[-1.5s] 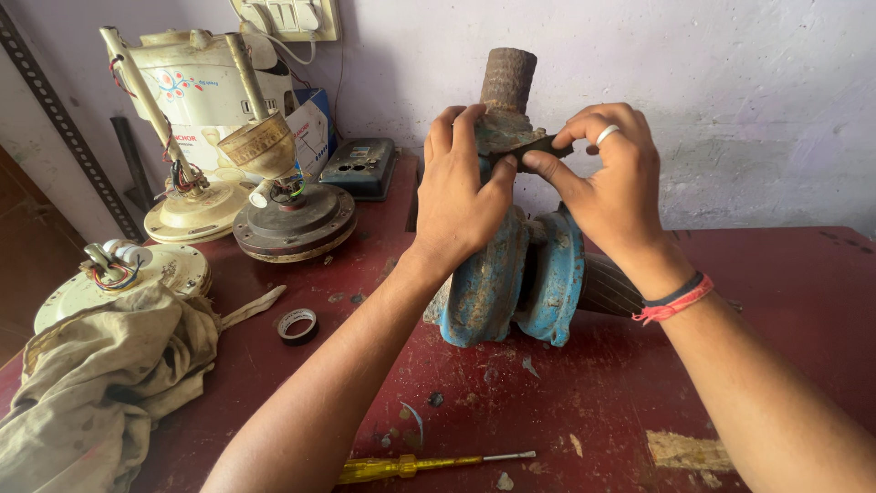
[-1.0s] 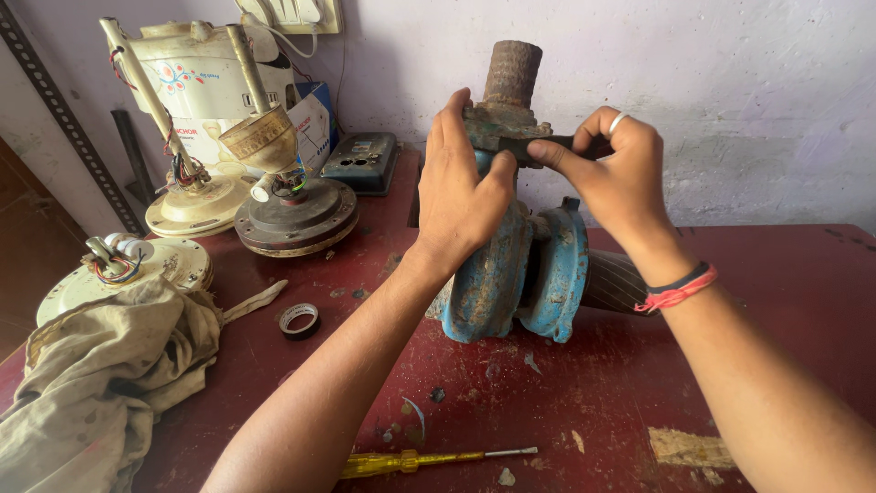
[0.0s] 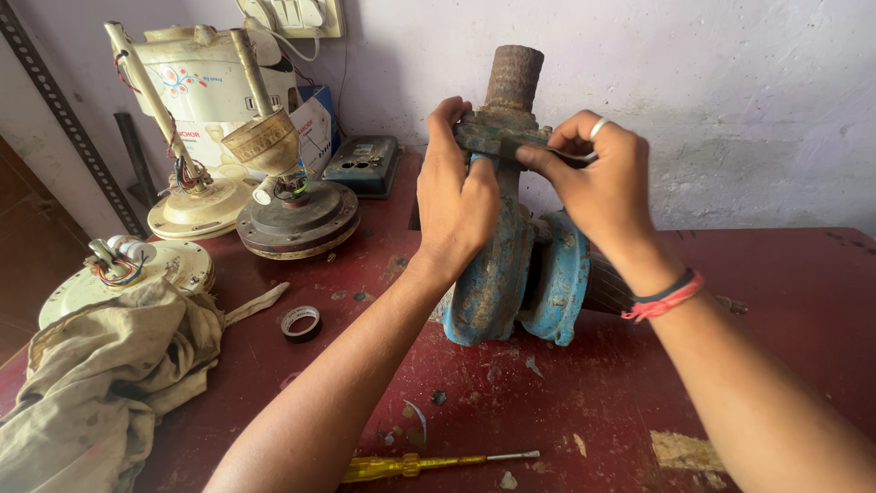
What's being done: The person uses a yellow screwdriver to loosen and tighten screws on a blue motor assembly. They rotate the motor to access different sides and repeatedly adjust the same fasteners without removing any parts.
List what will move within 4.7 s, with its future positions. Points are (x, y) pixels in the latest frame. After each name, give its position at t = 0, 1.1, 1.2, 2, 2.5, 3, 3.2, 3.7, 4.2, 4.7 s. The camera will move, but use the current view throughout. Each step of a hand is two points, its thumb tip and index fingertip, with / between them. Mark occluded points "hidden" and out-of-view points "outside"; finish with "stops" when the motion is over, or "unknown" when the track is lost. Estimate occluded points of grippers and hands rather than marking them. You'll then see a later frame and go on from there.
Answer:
dark green sandpaper strip: (547, 152) (579, 154) (574, 158) (566, 162) (583, 163) (572, 177) (574, 178) (585, 177) (577, 165) (561, 180)
left hand: (475, 163)/(453, 102) (469, 164)/(460, 110) (469, 165)/(460, 111) (472, 165)/(463, 113) (471, 165)/(462, 111) (473, 167)/(466, 117) (474, 167)/(467, 117) (474, 169)/(467, 118) (480, 164)/(466, 117) (506, 171)/(474, 120)
right hand: (525, 153)/(548, 157) (547, 149)/(558, 152) (536, 149)/(558, 150) (531, 151)/(555, 160) (544, 154)/(565, 163) (559, 145)/(574, 161) (557, 142)/(574, 162) (571, 135)/(582, 158) (541, 156)/(570, 176) (523, 168)/(558, 185)

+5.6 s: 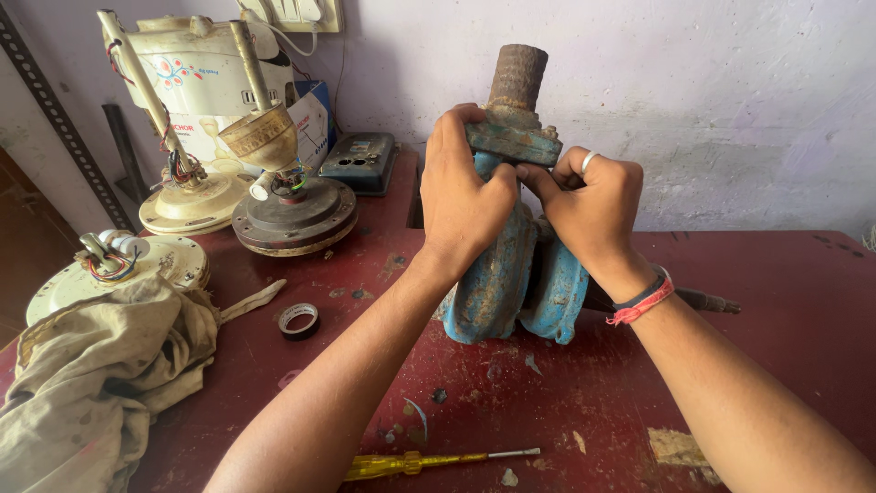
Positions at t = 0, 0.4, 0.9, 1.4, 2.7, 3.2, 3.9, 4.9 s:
right hand: (525, 165)/(556, 191) (523, 165)/(556, 190) (520, 167)/(551, 189) (523, 164)/(555, 190) (518, 168)/(553, 191) (533, 179)/(538, 185) (535, 174)/(548, 184) (544, 159)/(561, 173)

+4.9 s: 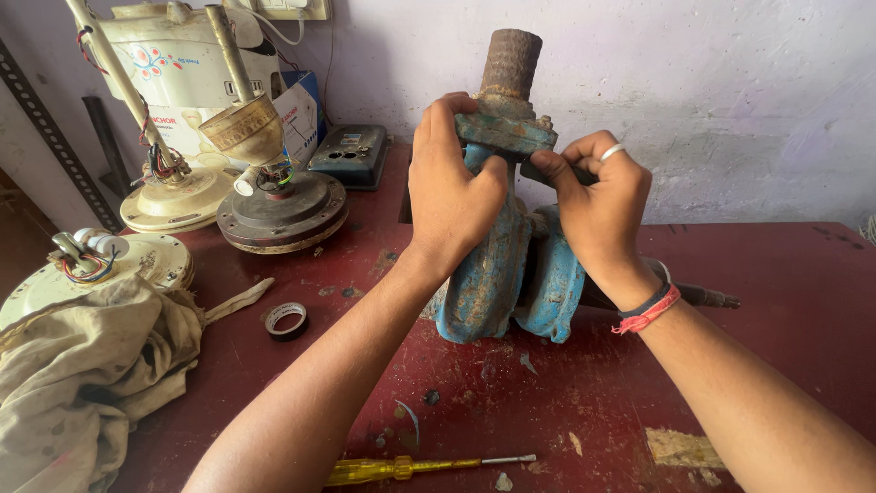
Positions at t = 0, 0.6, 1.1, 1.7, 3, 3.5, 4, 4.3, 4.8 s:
dark green sandpaper strip: (550, 171) (546, 173) (567, 178) (577, 178) (574, 180) (571, 175) (574, 182) (570, 200) (567, 187)
left hand: (488, 163)/(468, 105) (488, 162)/(469, 104) (487, 161)/(470, 105) (488, 160)/(471, 105) (486, 160)/(469, 103) (485, 162)/(470, 104) (487, 164)/(470, 106) (500, 174)/(469, 112) (412, 349)/(420, 281)
right hand: (537, 150)/(555, 165) (538, 155)/(544, 173) (534, 164)/(547, 173) (539, 160)/(552, 180) (532, 164)/(551, 172) (531, 168)/(552, 175) (534, 164)/(554, 176) (524, 180)/(551, 195) (526, 164)/(545, 172)

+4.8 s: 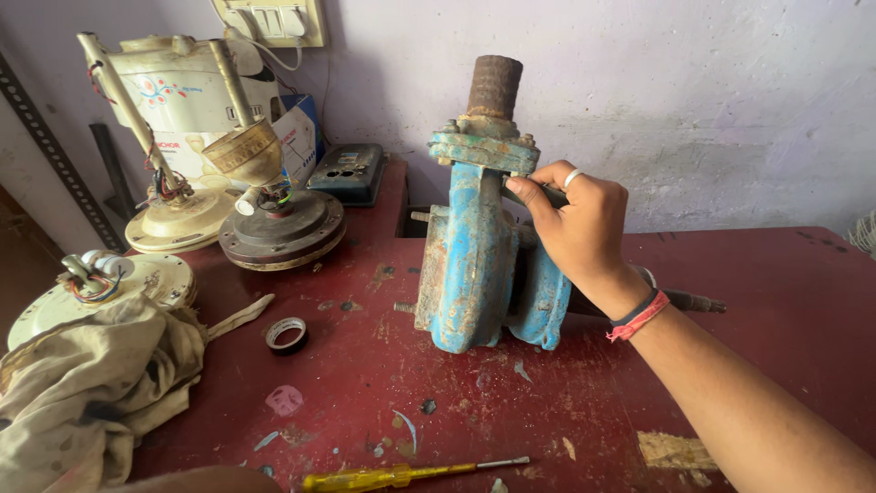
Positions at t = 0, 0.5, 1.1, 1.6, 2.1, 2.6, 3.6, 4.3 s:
blue pump motor assembly: (489, 246) (489, 246) (489, 246) (490, 247) (491, 247) (490, 246) (488, 252) (471, 253)
dark green sandpaper strip: (550, 197) (556, 197) (552, 194) (545, 197) (563, 192) (547, 213) (490, 407) (490, 407)
yellow screwdriver: (411, 475) (411, 475) (411, 475) (411, 475) (411, 475) (411, 475) (411, 475) (500, 137)
left hand: (405, 353)/(412, 289) (366, 372)/(389, 299) (326, 360)/(375, 284) (496, 231)/(456, 94) (480, 225)/(453, 103) (476, 225)/(453, 107) (467, 229)/(448, 115) (457, 230)/(444, 112)
right hand: (511, 177)/(530, 184) (520, 181)/(532, 184) (514, 179)/(536, 183) (512, 180)/(531, 184) (526, 173)/(547, 182) (510, 192)/(527, 200) (504, 489)/(503, 434) (517, 285)/(510, 285)

